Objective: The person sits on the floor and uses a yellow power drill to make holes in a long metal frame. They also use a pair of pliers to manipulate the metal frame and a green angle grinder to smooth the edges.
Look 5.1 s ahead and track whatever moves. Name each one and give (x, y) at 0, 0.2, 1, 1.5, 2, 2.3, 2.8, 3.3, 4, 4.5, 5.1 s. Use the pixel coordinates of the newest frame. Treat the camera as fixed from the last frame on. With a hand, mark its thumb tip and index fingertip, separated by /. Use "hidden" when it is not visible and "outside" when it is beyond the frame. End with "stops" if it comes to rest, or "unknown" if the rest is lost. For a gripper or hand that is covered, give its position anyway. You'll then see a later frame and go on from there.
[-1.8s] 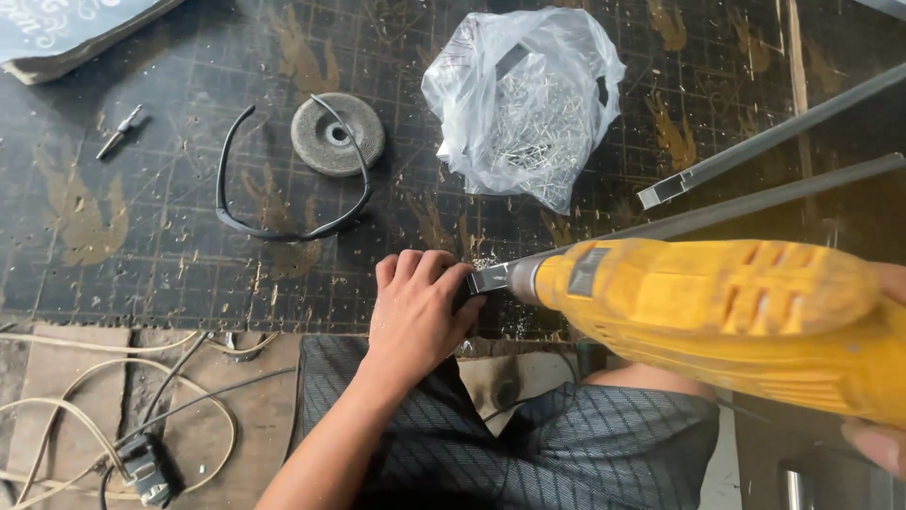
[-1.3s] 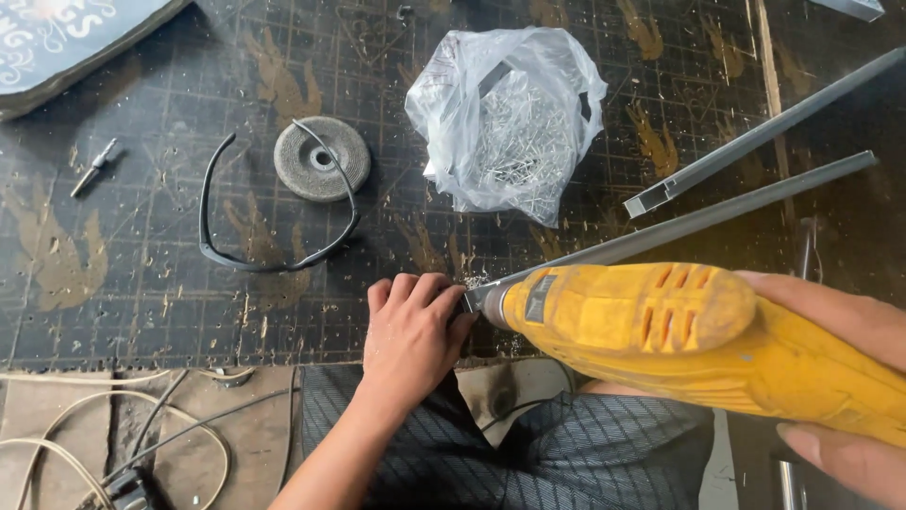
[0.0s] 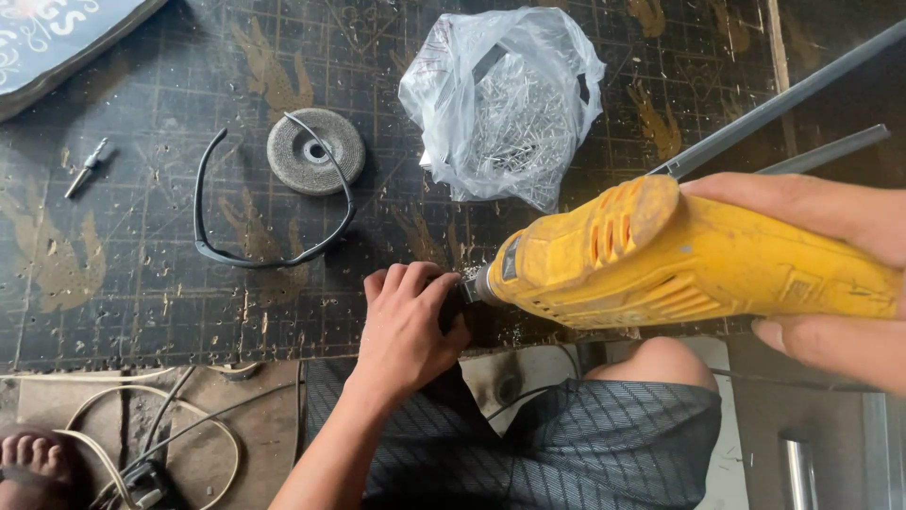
yellow power drill: (665, 262) (668, 249) (667, 253) (659, 263) (660, 264) (666, 254) (656, 261) (664, 269) (665, 254) (650, 280) (647, 279)
longer aluminium frame bar: (800, 160) (829, 153) (469, 293) (837, 161) (828, 158) (835, 152) (822, 162) (821, 164) (838, 153) (706, 189) (711, 187)
left hand: (461, 321)/(457, 282) (441, 321)/(451, 285) (474, 308)/(459, 292) (480, 306)/(465, 285) (482, 304)/(465, 282) (470, 322)/(464, 276) (472, 305)/(466, 279) (476, 305)/(465, 287) (478, 309)/(464, 290) (469, 307)/(456, 309) (469, 305)/(455, 310)
right hand: (766, 325)/(680, 192) (773, 322)/(693, 184) (769, 319)/(684, 179) (780, 328)/(668, 198) (778, 323)/(667, 197) (776, 311)/(673, 191) (763, 304)/(667, 180) (765, 333)/(676, 197) (787, 321)/(671, 198) (804, 329)/(668, 215) (811, 329)/(651, 219)

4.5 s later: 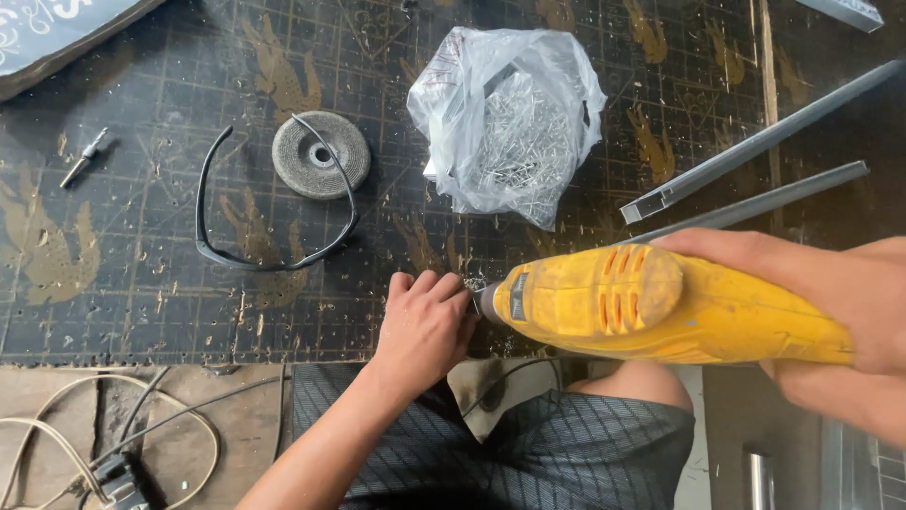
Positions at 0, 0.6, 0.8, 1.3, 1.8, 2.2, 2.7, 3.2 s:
yellow power drill: (651, 305) (648, 303) (645, 307) (762, 287) (888, 405) (714, 447) (663, 466) (611, 465)
longer aluminium frame bar: (708, 221) (712, 219) (709, 225) (799, 202) (758, 266) (857, 315) stops
left hand: (469, 315)/(456, 316) (469, 314)/(456, 318) (468, 314)/(457, 316) (472, 319)/(465, 298) (540, 349)/(529, 309) (808, 379)/(792, 386) (634, 357)/(653, 353) (618, 399)/(589, 380)
right hand: (792, 361)/(672, 244) (799, 361)/(656, 247) (785, 363)/(653, 248) (897, 353)/(838, 281) (858, 491)/(894, 440) (715, 466)/(734, 459) (670, 507)/(722, 500) (645, 475)/(657, 451)

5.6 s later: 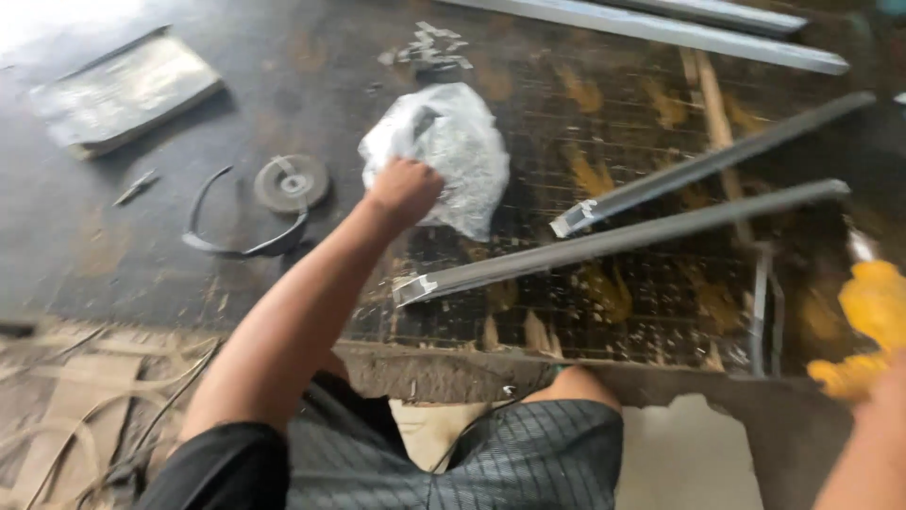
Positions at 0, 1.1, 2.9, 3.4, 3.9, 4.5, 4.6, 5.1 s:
yellow power drill: (871, 312) (898, 335) stops
longer aluminium frame bar: (630, 238) (630, 238) (630, 238) (610, 249) (622, 242) (625, 242) (622, 244) (631, 253)
hand rivet pliers: (766, 312) (893, 287) (462, 430) (509, 422) (462, 425) (457, 413) (456, 415) (488, 429)
left hand: (427, 187)/(426, 197) (402, 346)/(414, 339) (439, 402)/(432, 336) (414, 331)/(413, 302) (421, 310)/(425, 327) (427, 312)/(426, 321) (427, 313)/(428, 325) (433, 335)/(432, 351)
right hand: (814, 359)/(851, 302) (882, 278)/(891, 279) unknown

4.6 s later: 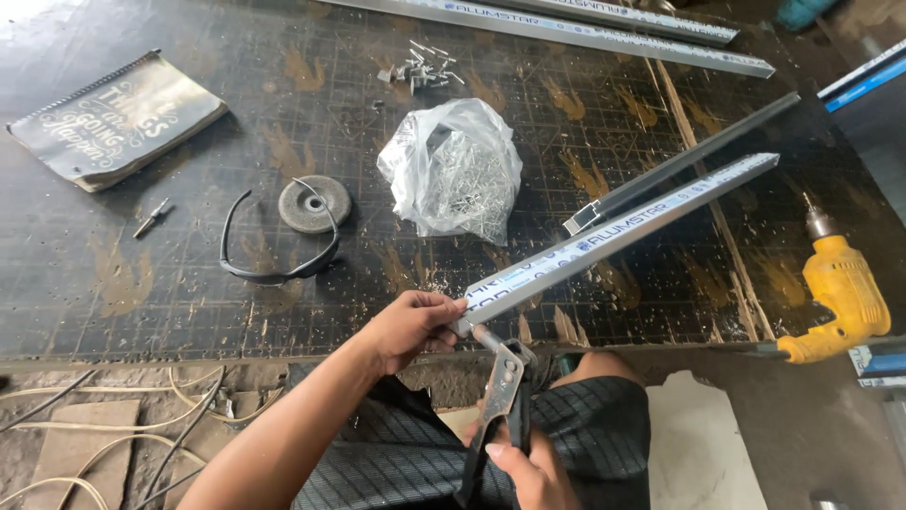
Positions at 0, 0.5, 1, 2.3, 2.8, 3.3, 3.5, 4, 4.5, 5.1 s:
longer aluminium frame bar: (623, 232) (633, 240) (629, 242) (627, 55) (503, 166) (358, 294) (293, 352) (445, 422) (435, 478) outside
hand rivet pliers: (500, 401) (528, 413) (546, 380) outside outside (823, 264) (670, 282) (579, 421) (571, 453) outside
left hand: (466, 308)/(467, 319) (478, 327)/(477, 342) (472, 330)/(479, 346) (628, 116)/(658, 31) unknown
right hand: (497, 441)/(470, 429) (523, 451)/(519, 425) (548, 390)/(529, 408) (826, 452)/(749, 352) outside (718, 327)/(738, 262) (638, 353)/(611, 308) (594, 452)/(560, 419) (582, 470)/(560, 450) outside/(557, 471)

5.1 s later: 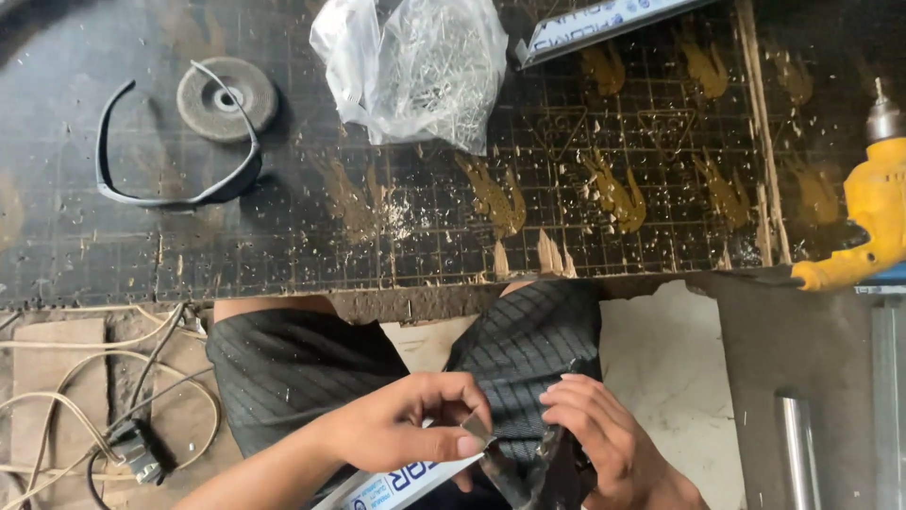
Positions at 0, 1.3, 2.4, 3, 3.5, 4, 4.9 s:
longer aluminium frame bar: (389, 484) (388, 395) (397, 364) (393, 365) (390, 369) (389, 378) (399, 386)
hand rivet pliers: (531, 475) (554, 342) (545, 319) (542, 305) (547, 313) (540, 329) (717, 213)
left hand: (476, 450)/(482, 440) (458, 263)/(467, 266) (451, 263)/(460, 264) (451, 262)/(454, 261) (450, 256)/(458, 257) (453, 259)/(455, 264) (466, 273)/(479, 278)
right hand: (580, 506)/(543, 421) (560, 403)/(539, 358) (525, 371)/(535, 376) (516, 341)/(532, 319) (544, 383)/(520, 342) (526, 393)/(516, 327) (689, 241)/(731, 249)

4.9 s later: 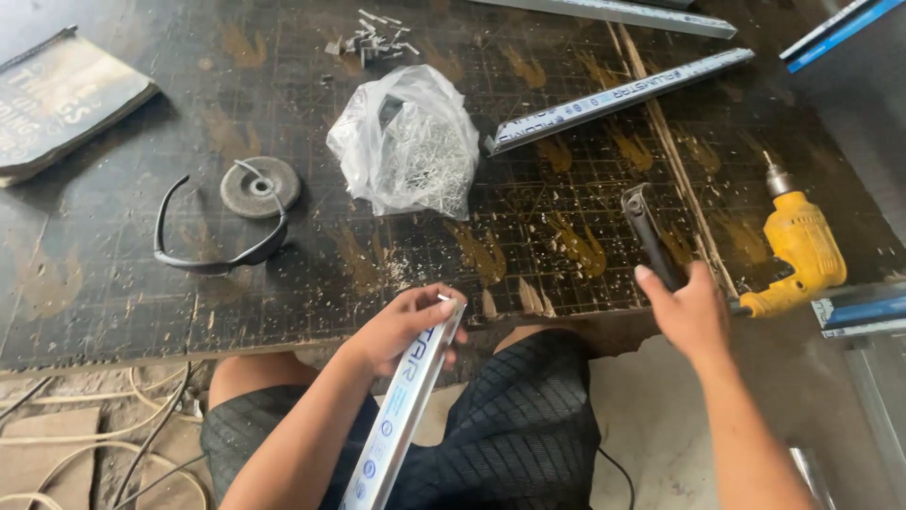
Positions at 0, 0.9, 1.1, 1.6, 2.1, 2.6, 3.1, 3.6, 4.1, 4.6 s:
longer aluminium frame bar: (401, 408) (537, 141) (640, 141) (592, 202) (548, 201) (548, 195) (528, 196) (514, 202) (528, 203) (518, 209)
hand rivet pliers: (655, 252) (684, 267) stops
left hand: (453, 302)/(465, 310) (511, 413)/(508, 397) (504, 370)/(538, 351) (435, 311)/(421, 283) (402, 314)/(390, 275) (416, 306)/(406, 288) (415, 304)/(397, 290) (414, 304)/(393, 289) (348, 291)/(351, 251) (377, 297)/(371, 278)
right hand: (637, 274)/(674, 281) (526, 275)/(506, 263) (550, 232)/(542, 240) (520, 213)/(518, 237) (477, 262)/(496, 208) (467, 268)/(487, 229) stops

